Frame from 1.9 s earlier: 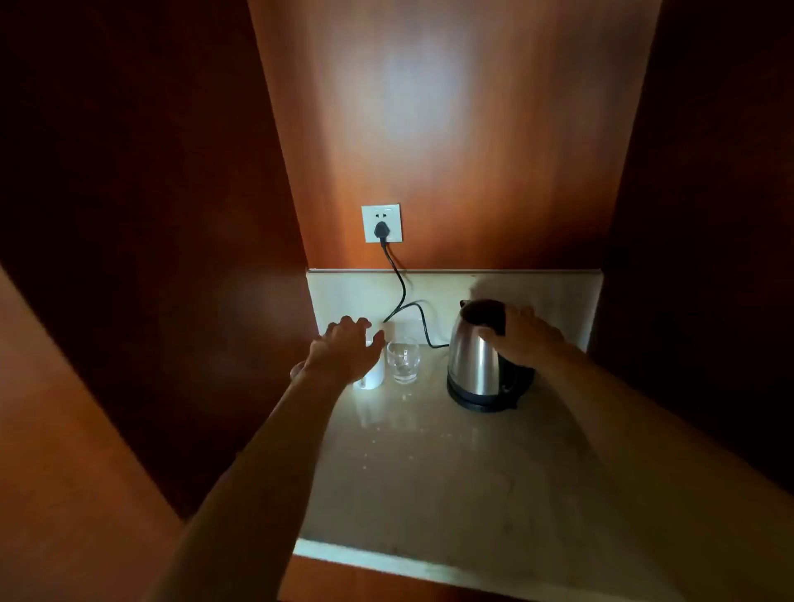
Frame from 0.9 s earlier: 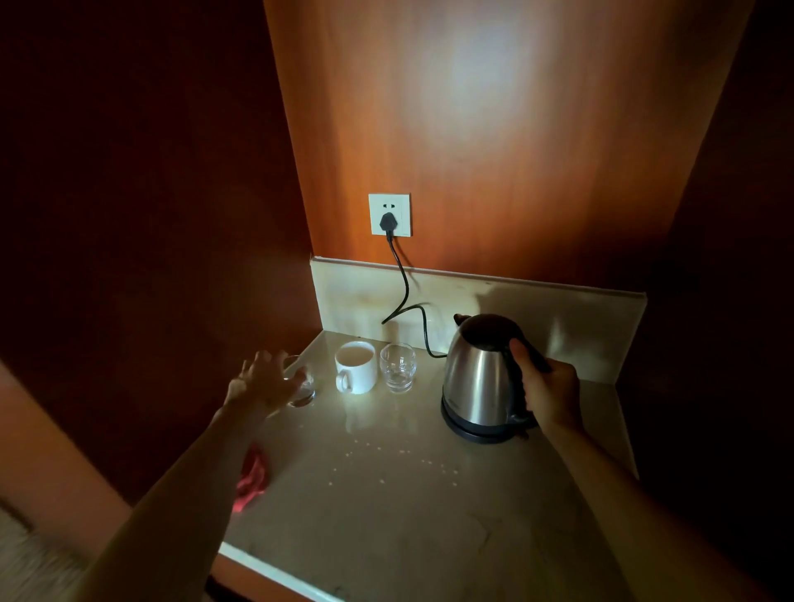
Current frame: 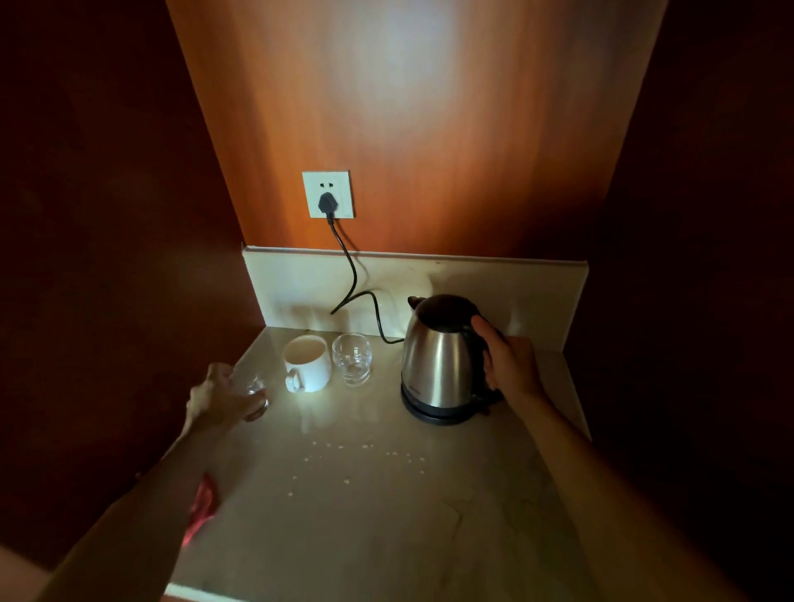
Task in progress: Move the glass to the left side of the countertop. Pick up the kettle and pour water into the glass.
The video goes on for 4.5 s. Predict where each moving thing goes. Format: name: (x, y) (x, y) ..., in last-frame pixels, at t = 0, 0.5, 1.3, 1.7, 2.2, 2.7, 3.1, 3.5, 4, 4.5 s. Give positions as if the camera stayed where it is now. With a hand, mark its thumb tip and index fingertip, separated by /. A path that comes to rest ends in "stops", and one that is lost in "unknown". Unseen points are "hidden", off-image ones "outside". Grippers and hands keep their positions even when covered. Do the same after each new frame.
stainless steel electric kettle: (444, 355) (443, 359) (441, 361) (438, 364) (394, 384) (374, 455) (396, 457) (383, 468) (380, 463) (383, 455)
small clear drinking glass: (247, 393) (281, 424) (299, 458) (296, 462) (292, 465) stops
left hand: (268, 388)/(236, 374) (307, 434)/(271, 404) (333, 474)/(282, 431) (330, 478)/(285, 437) (319, 491)/(290, 438) (314, 496)/(290, 439) stops
right hand: (472, 320)/(491, 366) (472, 320)/(489, 367) (473, 320)/(491, 366) (473, 313)/(482, 354) (424, 308)/(447, 348) (363, 364)/(406, 394) (358, 371)/(410, 397) (339, 386)/(400, 405) (330, 382)/(392, 401) (329, 377)/(387, 394)

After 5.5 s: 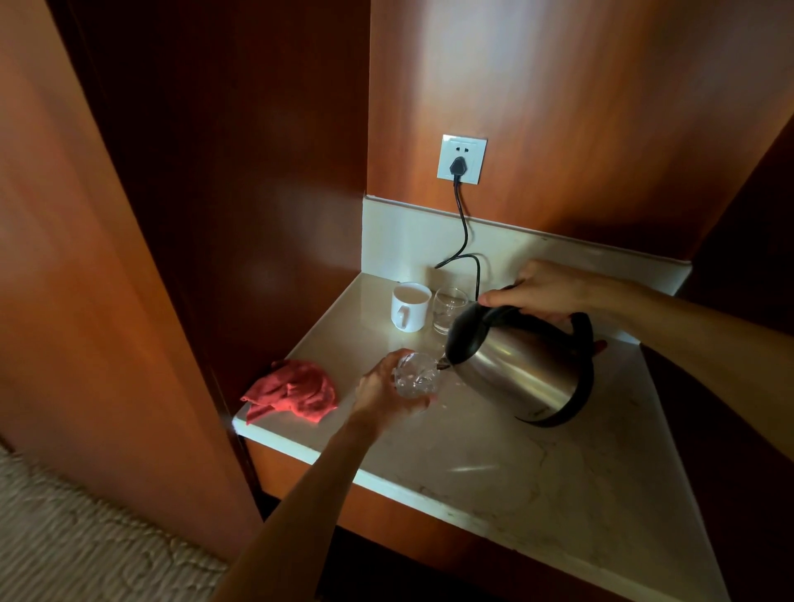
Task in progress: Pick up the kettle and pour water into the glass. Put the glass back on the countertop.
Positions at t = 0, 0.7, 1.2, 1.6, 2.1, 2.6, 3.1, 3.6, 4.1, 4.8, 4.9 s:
stainless steel electric kettle: (521, 364) (521, 359) (521, 360) (521, 357) (520, 357) (521, 364) (519, 370) (540, 315) (546, 318) (551, 314) (557, 314)
small clear drinking glass: (416, 376) (415, 376) (417, 377) (417, 376) (417, 377) (416, 377) (415, 377) (415, 378) (415, 377) (362, 317) (361, 315)
left hand: (434, 405)/(413, 353) (433, 403)/(413, 353) (432, 401)/(411, 352) (433, 401)/(412, 353) (434, 403)/(413, 354) (435, 404)/(412, 355) (434, 403)/(414, 354) (434, 402)/(413, 355) (434, 403)/(415, 356) (385, 323)/(353, 297) (385, 322)/(352, 297)
right hand: (474, 295)/(523, 315) (470, 294)/(519, 307) (469, 294)/(519, 307) (464, 295)/(518, 309) (463, 294)/(517, 305) (474, 297)/(514, 312) (524, 291)/(563, 327) (587, 263)/(584, 297) (599, 284)/(592, 313) (600, 276)/(595, 311) (609, 278)/(598, 309)

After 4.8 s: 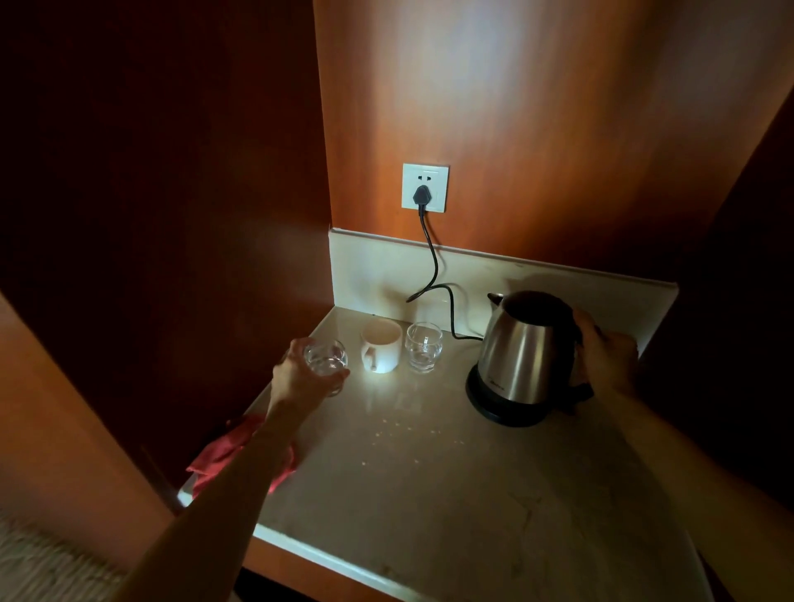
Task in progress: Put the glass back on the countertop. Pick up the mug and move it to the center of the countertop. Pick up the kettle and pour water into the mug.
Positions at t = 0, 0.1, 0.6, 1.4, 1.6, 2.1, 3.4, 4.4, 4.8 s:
stainless steel electric kettle: (526, 353) (533, 353) (518, 356) (515, 357) (517, 357) (520, 357) (520, 360) (513, 428) (523, 438)
white ceramic mug: (382, 346) (382, 346) (382, 346) (383, 345) (382, 345) (407, 403) (419, 436) (406, 429) (406, 430)
left hand: (348, 371)/(313, 343) (348, 369)/(313, 342) (347, 359)/(315, 336) (403, 348)/(369, 315) (404, 350)/(367, 322) (430, 415)/(393, 368) (437, 472)/(406, 401) (418, 467)/(399, 401) (419, 467)/(400, 399)
right hand: (575, 310)/(574, 347) (585, 312)/(577, 346) (571, 320)/(562, 353) (569, 323)/(556, 354) (568, 324)/(556, 360) (571, 321)/(563, 362) (570, 324)/(568, 366) (521, 333)/(562, 378) (500, 345)/(549, 375)

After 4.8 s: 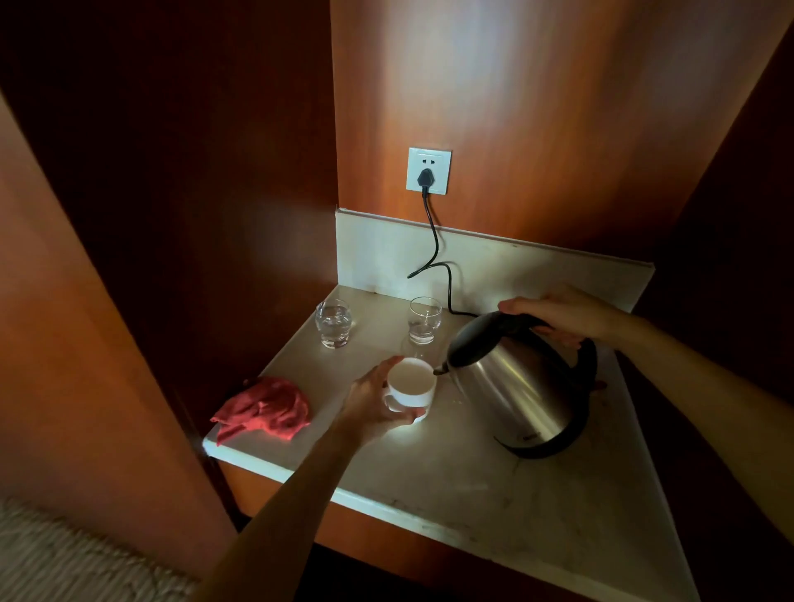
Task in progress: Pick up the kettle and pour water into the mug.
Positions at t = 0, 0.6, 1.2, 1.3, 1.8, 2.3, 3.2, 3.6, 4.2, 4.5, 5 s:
stainless steel electric kettle: (517, 382) (515, 379) (514, 372) (514, 371) (512, 368) (511, 367) (510, 360) (509, 360) stops
right hand: (499, 304)/(540, 328) (481, 306)/(519, 322) (465, 302)/(509, 318) (465, 303)/(510, 316) (460, 302)/(512, 312) (456, 301)/(511, 310) (449, 301)/(499, 306) (445, 301)/(498, 307) (443, 302)/(493, 304) stops

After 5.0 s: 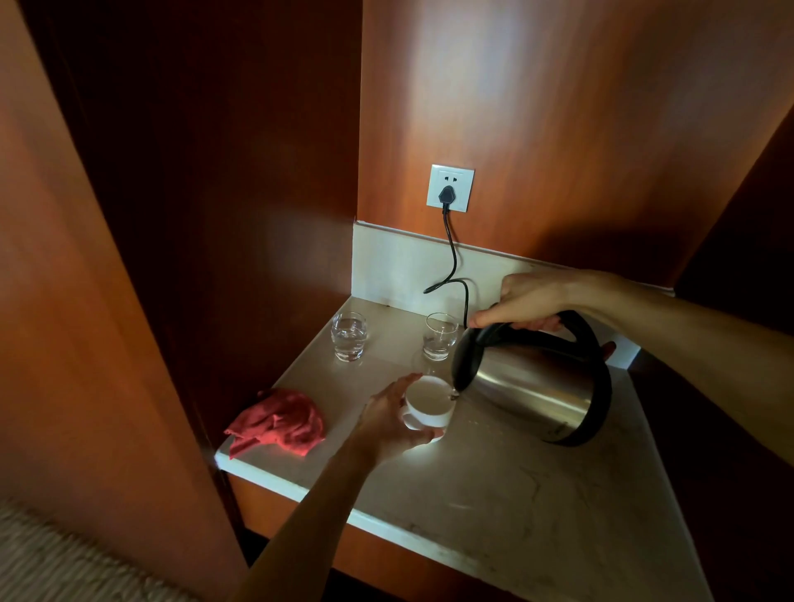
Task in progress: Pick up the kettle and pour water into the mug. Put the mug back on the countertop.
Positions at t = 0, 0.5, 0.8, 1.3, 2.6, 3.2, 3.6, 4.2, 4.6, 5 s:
stainless steel electric kettle: (535, 380) (533, 378) (532, 378) (532, 378) (534, 326) (536, 346) (532, 345) (536, 347) (531, 347) (529, 346)
white ceramic mug: (429, 405) (429, 405) (429, 405) (428, 405) (430, 403) (429, 403) (430, 405) (425, 389) (407, 339) (406, 336)
left hand: (441, 438)/(424, 372) (442, 439)/(424, 374) (441, 439)/(422, 372) (441, 437)/(423, 372) (444, 438)/(426, 376) (444, 438)/(426, 380) (444, 440)/(427, 380) (444, 415)/(415, 366) (423, 354)/(390, 317) (423, 347)/(391, 317)
right hand: (466, 324)/(517, 324) (464, 323)/(516, 321) (462, 324)/(512, 318) (462, 324)/(513, 320) (577, 288)/(572, 321) (588, 319)/(574, 355) (580, 308)/(569, 337) (576, 316)/(571, 350) (572, 318)/(560, 349) (569, 317)/(560, 351)

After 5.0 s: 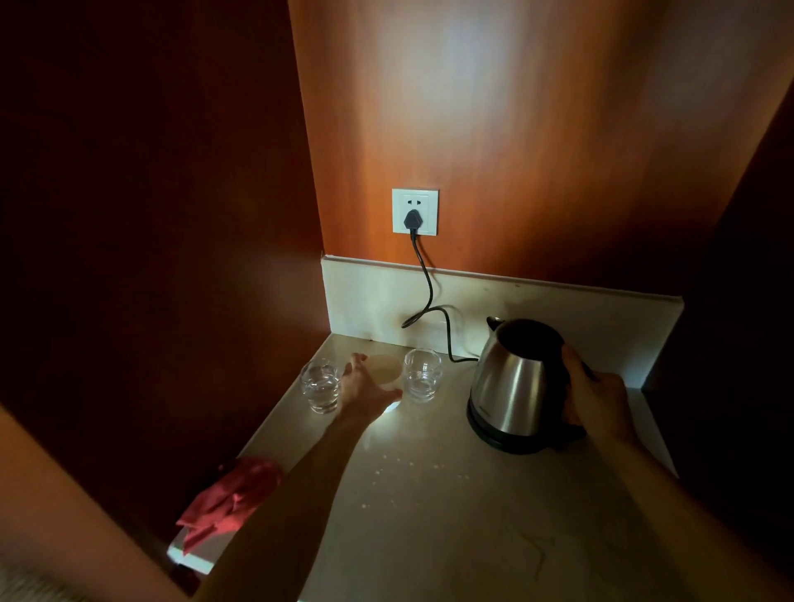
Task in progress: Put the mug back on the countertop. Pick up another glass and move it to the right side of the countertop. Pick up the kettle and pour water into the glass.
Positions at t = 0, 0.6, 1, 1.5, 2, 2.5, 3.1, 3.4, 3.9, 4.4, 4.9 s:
stainless steel electric kettle: (519, 384) (520, 384) (523, 383) (525, 386) (523, 389) (527, 376) (525, 467) (531, 506) (542, 510) (536, 497) (532, 491)
small clear drinking glass: (422, 374) (422, 374) (435, 369) (432, 436) (421, 475) (415, 479) (413, 487) stops
left hand: (402, 392)/(364, 360) (454, 382)/(413, 347) (453, 373)/(420, 341) (456, 459)/(423, 406) (448, 499)/(411, 439) (443, 518)/(404, 459) (432, 537)/(413, 471) (434, 537)/(415, 468) (433, 534)/(413, 464) (432, 535)/(411, 459) (428, 534)/(406, 456)
right hand: (560, 348)/(556, 386) (563, 348)/(556, 392) (563, 348)/(563, 392) (565, 348)/(561, 392) (566, 348)/(560, 395) (579, 340)/(567, 376) (533, 365)/(559, 409) (499, 396)/(555, 434) (482, 401)/(547, 436) (457, 402)/(530, 419) (440, 409)/(507, 411)

